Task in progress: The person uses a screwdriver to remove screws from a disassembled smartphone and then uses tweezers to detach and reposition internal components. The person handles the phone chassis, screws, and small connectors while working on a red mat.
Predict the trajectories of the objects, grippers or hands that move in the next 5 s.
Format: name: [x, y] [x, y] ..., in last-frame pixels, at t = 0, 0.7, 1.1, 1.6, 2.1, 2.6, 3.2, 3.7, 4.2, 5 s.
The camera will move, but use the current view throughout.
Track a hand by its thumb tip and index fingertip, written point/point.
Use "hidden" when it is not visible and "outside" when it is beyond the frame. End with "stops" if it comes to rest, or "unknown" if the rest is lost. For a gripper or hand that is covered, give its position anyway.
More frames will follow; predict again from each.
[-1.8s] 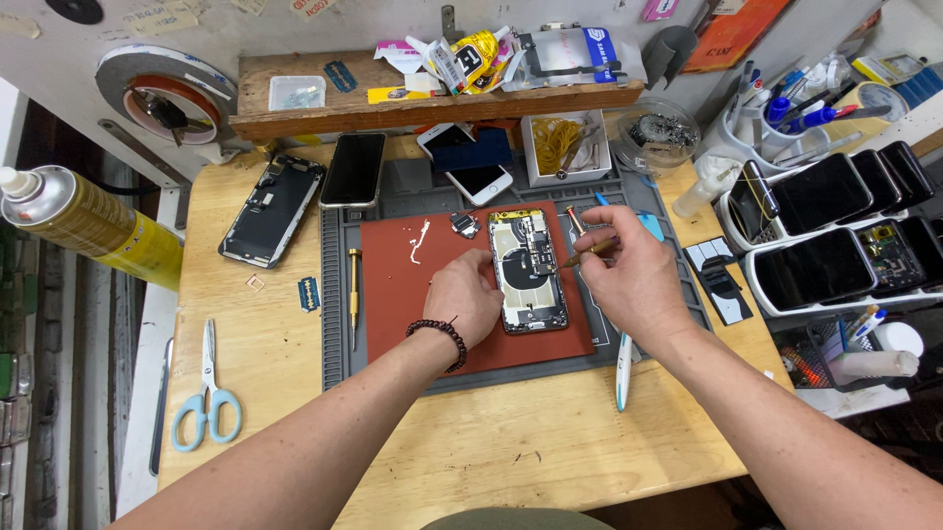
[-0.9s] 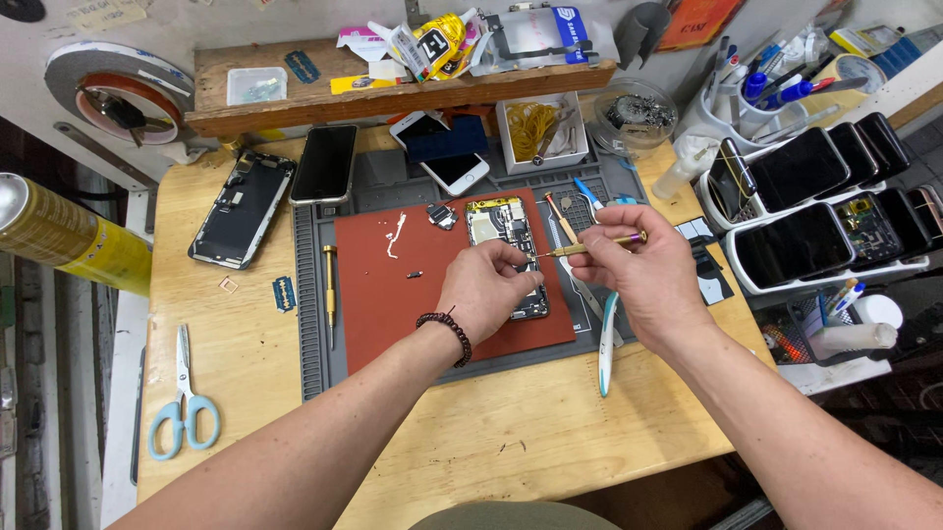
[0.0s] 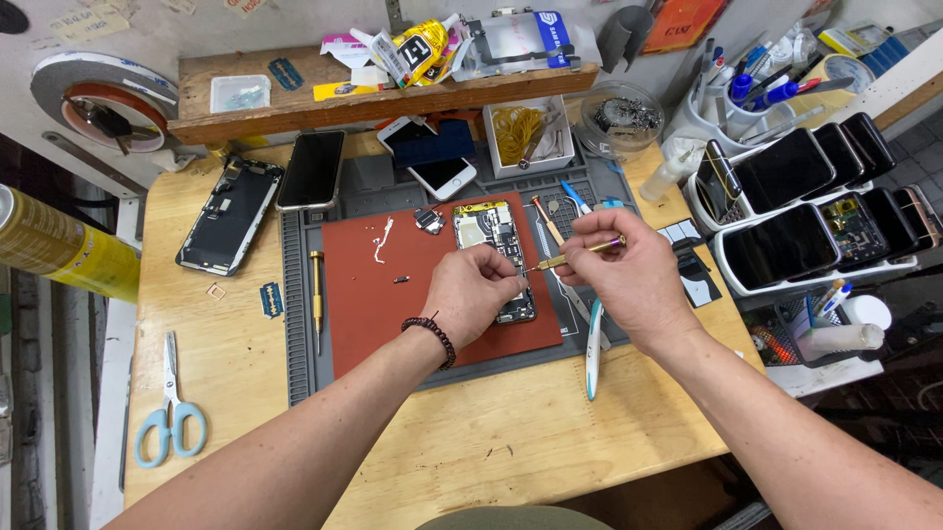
left hand: [524, 285]/[514, 285] [518, 290]/[513, 289] [487, 282]/[485, 267] [470, 280]/[461, 258] stops
right hand: [571, 248]/[572, 231] [560, 246]/[560, 225] [569, 236]/[569, 216] [564, 242]/[565, 221] [560, 245]/[562, 224] [560, 246]/[561, 225] [539, 245]/[552, 228] [533, 237]/[540, 228] [532, 236]/[540, 222] [543, 229]/[534, 198]

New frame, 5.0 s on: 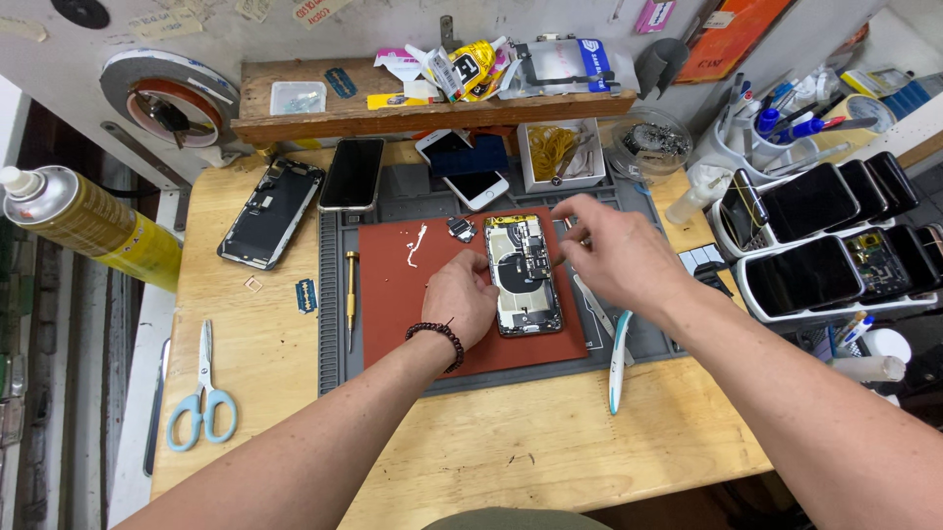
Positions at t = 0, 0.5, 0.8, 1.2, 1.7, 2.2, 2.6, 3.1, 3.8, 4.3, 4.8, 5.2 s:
opened smartphone chassis: [522, 274] [524, 275] [530, 276] [537, 285] [527, 283] [529, 273] [535, 277] [528, 294] stops
gold screwdriver with purple cap: hidden hidden [598, 325] [616, 338] [604, 336] [582, 278] [576, 278] [592, 310] [580, 269] [573, 244] [574, 254] [574, 254]
black-screen smartphone with silver edge: [352, 174] [352, 174] [352, 174] [352, 174] [352, 174] [352, 174] [352, 174] [352, 174] [353, 174] [332, 176] [341, 186] [338, 186]
left hand: [491, 291]/[483, 266] [493, 277]/[475, 269] [497, 262]/[489, 277] [524, 268]/[517, 268] [517, 258]/[515, 264] [503, 247]/[517, 264] [508, 252]/[520, 270] [505, 252]/[501, 265] [329, 204]/[340, 209] [293, 196]/[300, 203] [307, 224]/[325, 228] [355, 236]/[363, 240]
right hand: [568, 244]/[560, 213] [548, 275]/[550, 277] [541, 277]/[543, 282] [547, 284]/[544, 288] [535, 276]/[536, 279] [505, 277]/[519, 280] [499, 289]/[524, 289] [540, 304]/[545, 300] [555, 296]/[564, 287] [587, 253]/[575, 230] [426, 224]/[427, 216] [392, 225]/[394, 216]

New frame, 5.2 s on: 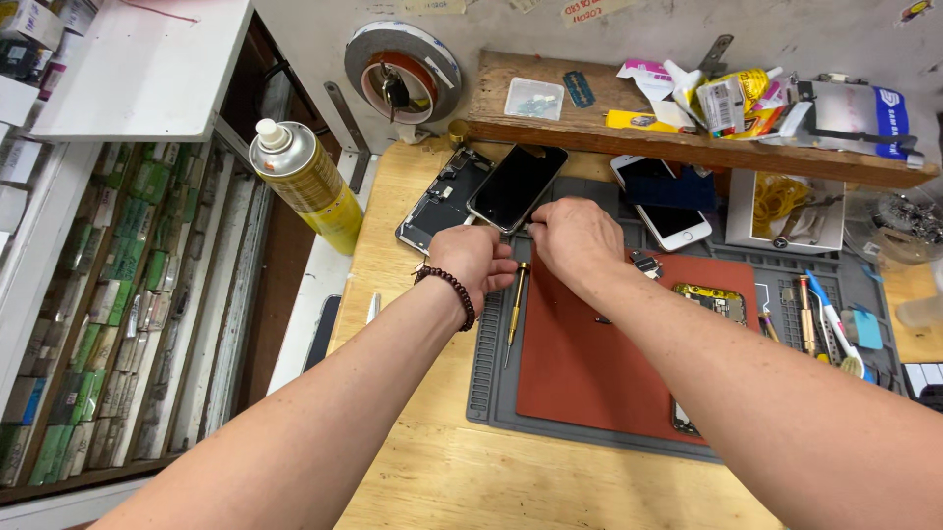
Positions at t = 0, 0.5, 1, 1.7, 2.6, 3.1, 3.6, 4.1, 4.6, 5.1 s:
opened smartphone chassis: [709, 346] [709, 346] [709, 346] [674, 347] [704, 321] [729, 319] [715, 325] [722, 321] [724, 321] [689, 332]
left hand: [495, 230]/[500, 235] [511, 246]/[516, 246] [569, 241]/[570, 235] [608, 312]/[609, 324] [624, 294]/[662, 303] [631, 282]/[669, 289] [630, 284]/[669, 293] [641, 283]/[681, 286] [643, 279]/[680, 283] [613, 292]/[647, 302]
right hand: [535, 228]/[536, 219] [539, 229]/[543, 227] [583, 240]/[585, 240] [706, 332]/[707, 325] [739, 297]/[749, 295] [752, 290]/[763, 289] [734, 304]/[743, 302] [740, 309]/[729, 289] [735, 321]/[726, 297] [700, 326]/[683, 317]

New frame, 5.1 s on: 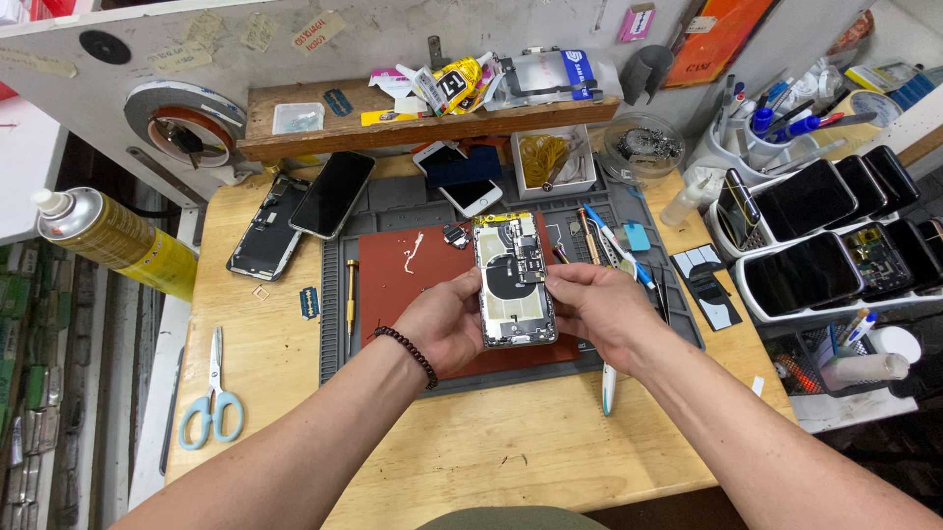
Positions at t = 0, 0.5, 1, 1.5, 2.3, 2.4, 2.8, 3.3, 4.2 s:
opened smartphone chassis: [514, 280] [523, 300] [524, 287] [527, 285] [522, 280] [521, 279] [513, 279] [509, 277] [531, 275]
left hand: [469, 270]/[504, 270] [489, 293]/[511, 294] [477, 303]/[492, 292] [488, 303]/[497, 291] [483, 296]/[492, 288] [482, 297]/[491, 288] [505, 350]/[484, 292] [487, 346]/[472, 286] [508, 331]/[502, 322]
right hand: [549, 278]/[540, 275] [553, 303]/[549, 301] [555, 288]/[552, 287] [560, 282]/[556, 279] [553, 287]/[553, 273] [543, 306]/[551, 277] [533, 344]/[539, 284] [533, 342]/[537, 284] [555, 341]/[565, 272]

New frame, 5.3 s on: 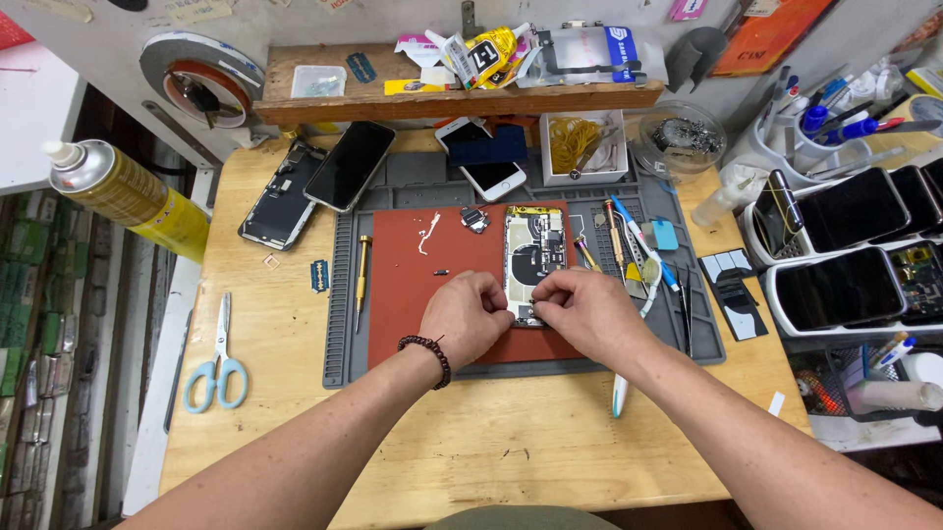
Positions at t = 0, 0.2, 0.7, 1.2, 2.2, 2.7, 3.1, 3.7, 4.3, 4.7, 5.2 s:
black tweezers: [685, 312] [685, 312] [685, 312] [685, 312] [690, 272] [563, 305] [556, 306] [546, 305] stops
left hand: [508, 318]/[496, 311] [509, 320]/[496, 312] [513, 335]/[497, 296] [523, 320]/[505, 269] [512, 302]/[500, 295] stops
right hand: [534, 311]/[535, 300] [540, 313]/[540, 304] [617, 259]/[620, 251] [570, 275]/[570, 267] [697, 293]/[715, 270] [549, 316]/[548, 301] stops

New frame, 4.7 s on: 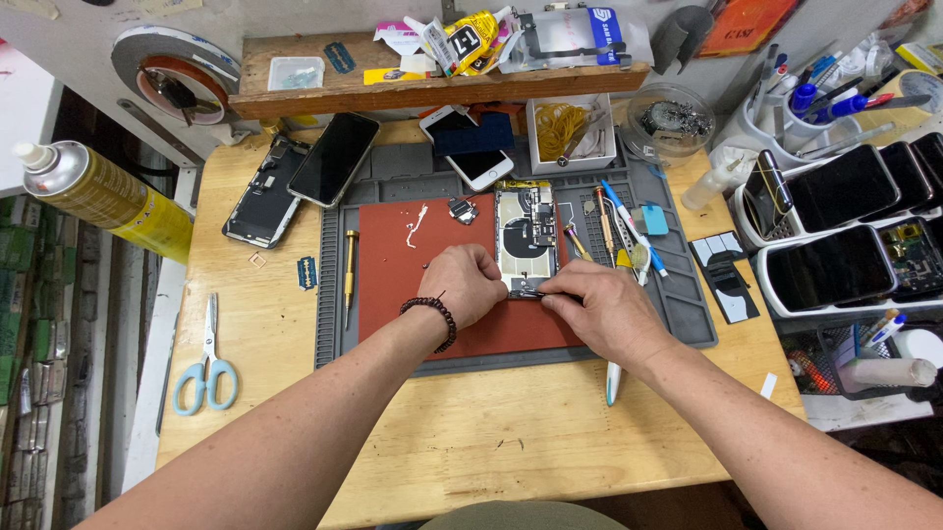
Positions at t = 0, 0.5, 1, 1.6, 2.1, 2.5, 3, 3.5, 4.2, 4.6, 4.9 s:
black tweezers: [536, 294] [537, 297] [537, 297] [538, 297] [538, 297] [537, 296] [538, 295] [540, 297] [540, 300] [586, 280] [585, 263]
right hand: [547, 301]/[543, 291] [546, 302]/[543, 291] [544, 302]/[542, 292] [546, 301]/[542, 290] [547, 302]/[544, 293] [546, 304]/[542, 294] [542, 303]/[541, 294] [542, 301]/[540, 292] [544, 302]/[544, 294] [575, 287]/[579, 274] [569, 270]/[574, 256]

